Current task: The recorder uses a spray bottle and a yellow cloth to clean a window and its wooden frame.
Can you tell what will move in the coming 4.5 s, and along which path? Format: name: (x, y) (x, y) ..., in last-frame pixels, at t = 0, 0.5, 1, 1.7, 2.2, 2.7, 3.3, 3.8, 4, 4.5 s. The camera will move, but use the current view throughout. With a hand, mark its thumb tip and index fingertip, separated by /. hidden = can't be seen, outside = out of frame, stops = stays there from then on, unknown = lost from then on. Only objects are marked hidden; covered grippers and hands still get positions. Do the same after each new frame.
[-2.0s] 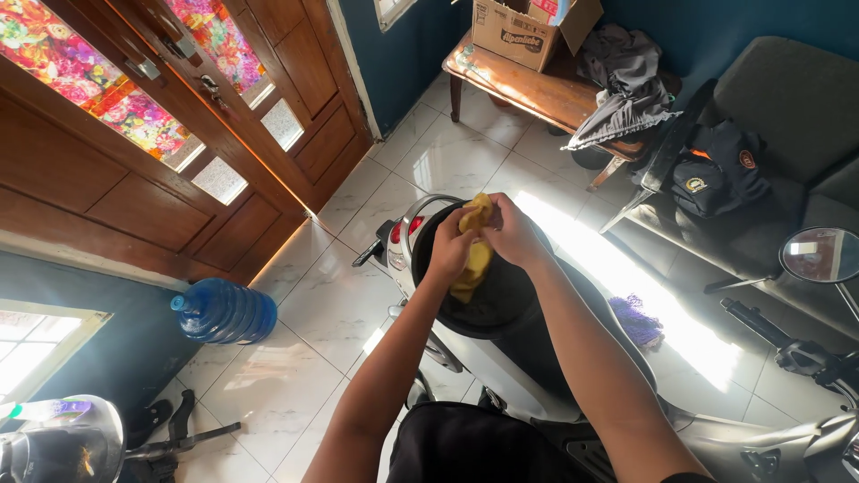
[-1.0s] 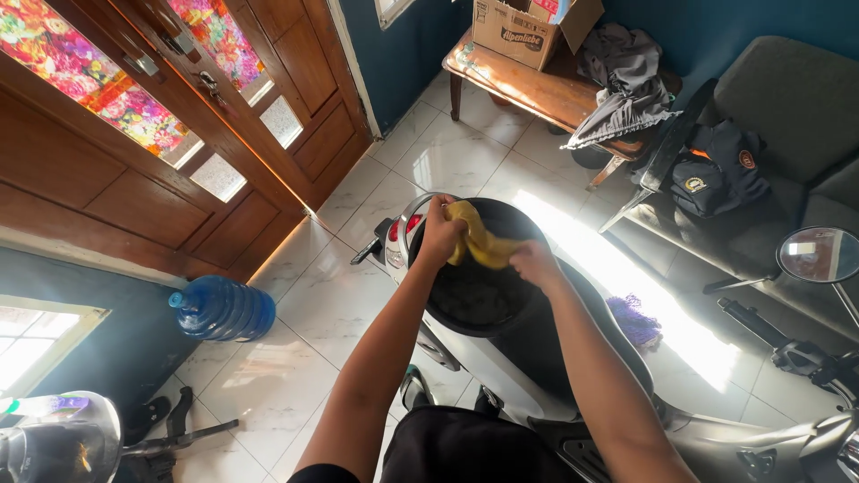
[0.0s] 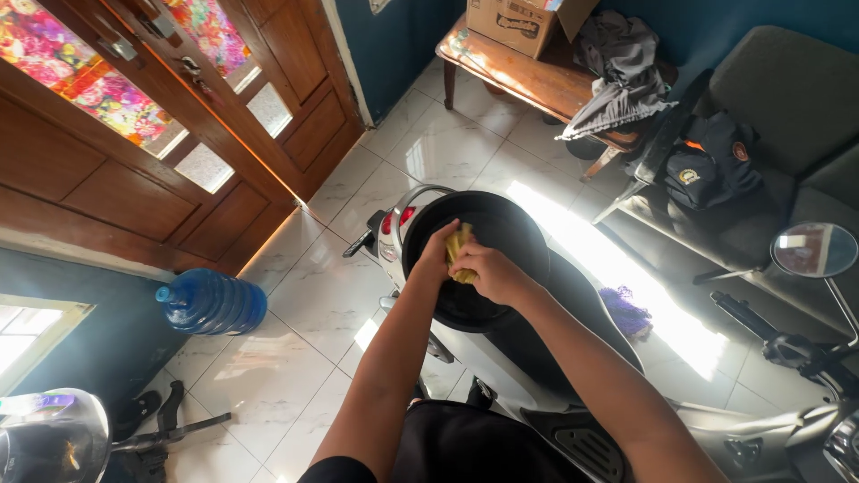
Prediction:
yellow cloth: (460, 251) (470, 250) (462, 271) (465, 261) (467, 255) (457, 291) hidden hidden hidden hidden
left hand: (458, 220)/(473, 235) (486, 256)/(486, 250) (477, 267)/(479, 262) (472, 272)/(473, 252) (466, 276)/(460, 267) (474, 298)/(470, 291) (467, 273)/(466, 262) (472, 282)/(468, 279) (468, 287)/(462, 284) (470, 267)/(469, 262)
right hand: (475, 275)/(452, 272) (487, 239)/(485, 232) (473, 258)/(455, 226) (482, 267)/(483, 260) (480, 270)/(476, 243) (471, 272)/(471, 267) (478, 271)/(479, 268) (472, 259)/(467, 245) (474, 265)/(473, 263) (479, 268)/(479, 267)

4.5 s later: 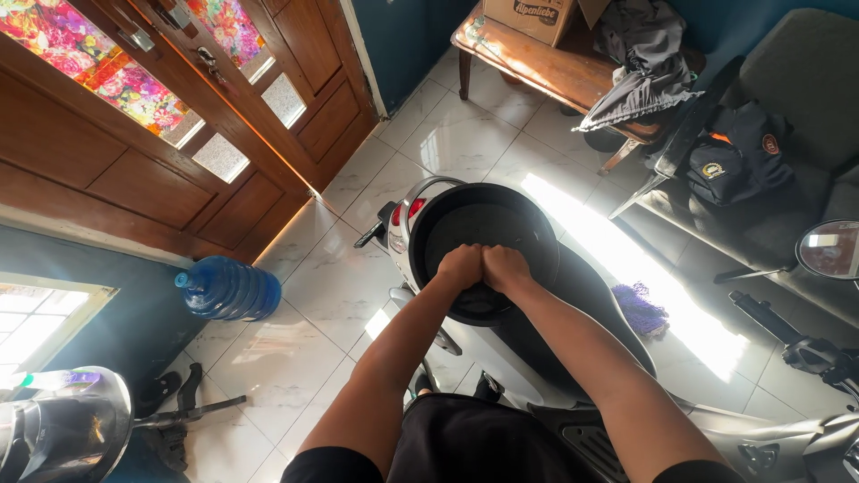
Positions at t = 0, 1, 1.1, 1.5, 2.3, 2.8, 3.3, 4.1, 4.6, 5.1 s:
yellow cloth: hidden hidden hidden (487, 260) (498, 243) (483, 247) (426, 244) (114, 385) outside outside
left hand: (478, 260)/(477, 255) (477, 264)/(475, 257) (478, 263)/(476, 257) (480, 263)/(479, 252) (495, 249)/(493, 245) (478, 266)/(472, 242) (431, 256)/(415, 228) (62, 421)/(70, 407) outside outside
right hand: (487, 261)/(488, 260) (492, 271)/(491, 269) (492, 271)/(492, 269) (493, 265)/(490, 258) (498, 263)/(499, 249) (483, 264)/(481, 237) (433, 247)/(438, 233) (116, 376)/(102, 363) outside outside

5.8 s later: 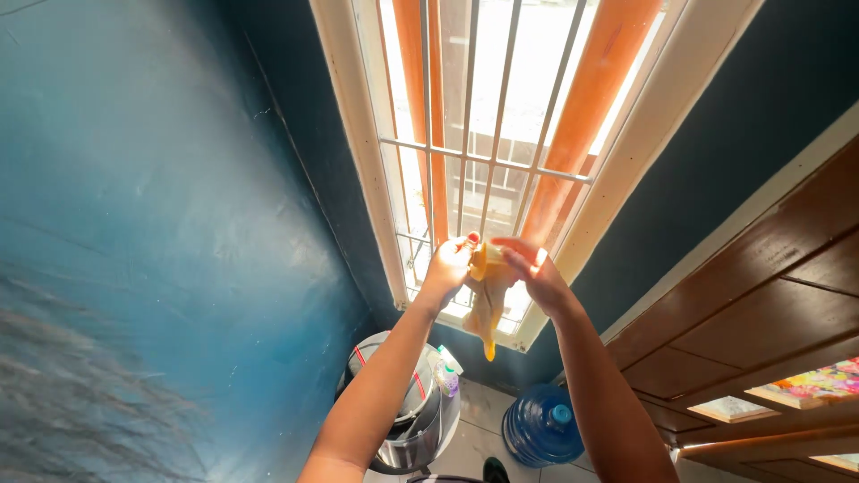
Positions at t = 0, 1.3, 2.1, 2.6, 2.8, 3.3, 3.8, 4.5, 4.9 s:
yellow cloth: (487, 284) (490, 230) (504, 233) (527, 204) (544, 164) (554, 147) (589, 53) (530, 47) (510, 70)
left hand: (471, 241)/(477, 243) (464, 205)/(466, 206) (485, 209)/(469, 191) (511, 204)/(510, 189) (489, 161)/(495, 143) (460, 135)/(449, 90) (461, 128)/(457, 83) (436, 112)/(419, 67) (443, 121)/(417, 76)
right hand: (505, 251)/(491, 245) (526, 213)/(518, 223) (558, 197)/(564, 188) (514, 208)/(524, 193) (512, 164)/(549, 141) (548, 89)/(584, 54) (591, 16)/(588, 8) (505, 19)/outside (488, 47)/(498, 20)

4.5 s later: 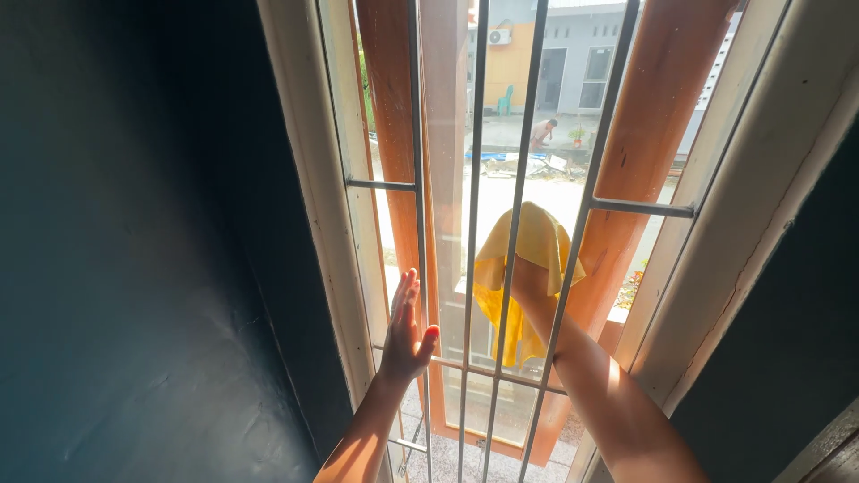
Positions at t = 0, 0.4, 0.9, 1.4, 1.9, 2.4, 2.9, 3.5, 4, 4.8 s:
yellow cloth: (523, 262) (507, 283) (478, 307) (468, 317) (463, 319) (472, 285) (489, 317) (507, 320) (515, 292) (505, 292)
left hand: (435, 329)/(418, 284) (442, 335)/(415, 287) (440, 341)/(413, 292) (443, 345)/(413, 294) (444, 346)/(412, 297) (445, 352)/(415, 297) (441, 353)/(411, 301) stops
right hand: (498, 239)/(508, 218) (484, 262)/(492, 240) (462, 289)/(462, 279) (463, 326)/(454, 318) (458, 314)/(454, 302) (482, 281)/(479, 272) (504, 316)/(492, 308) (523, 315)/(523, 299) (533, 280)/(546, 271) (531, 280)/(536, 268)

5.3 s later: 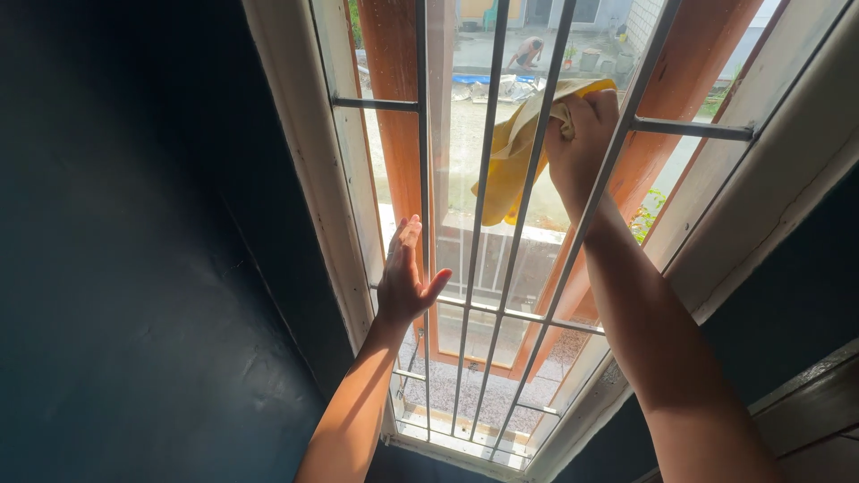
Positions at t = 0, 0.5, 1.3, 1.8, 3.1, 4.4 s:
yellow cloth: (523, 148) (488, 224) (447, 247) (446, 183) (518, 151) (531, 224)
left hand: (450, 270)/(418, 225) (451, 269)/(420, 222) (454, 269)/(422, 225) (443, 261)/(418, 223) (433, 264)/(422, 233) (429, 264)/(418, 236)
right hand: (553, 122)/(561, 110) (495, 198)/(503, 193) (457, 264)/(451, 252) (458, 201)/(457, 187) (543, 169)/(550, 154) (536, 232)/(541, 221)

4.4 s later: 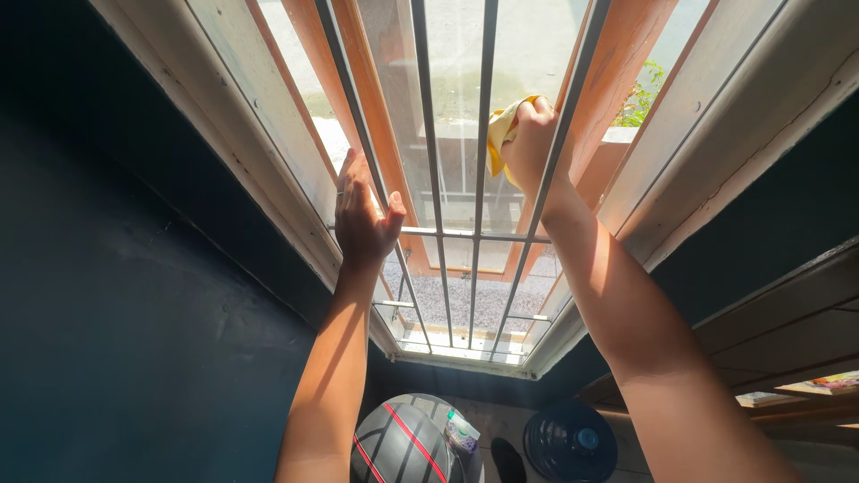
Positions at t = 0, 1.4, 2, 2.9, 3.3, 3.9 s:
yellow cloth: (506, 133) (535, 295) (602, 194) outside outside outside
left hand: (390, 199)/(371, 168) (441, 370)/(418, 339) (474, 279)/(437, 232) (501, 45)/outside (482, 36)/outside (491, 28)/outside
right hand: (512, 142)/(517, 128) (539, 296)/(557, 282) (627, 165)/(655, 132) unknown

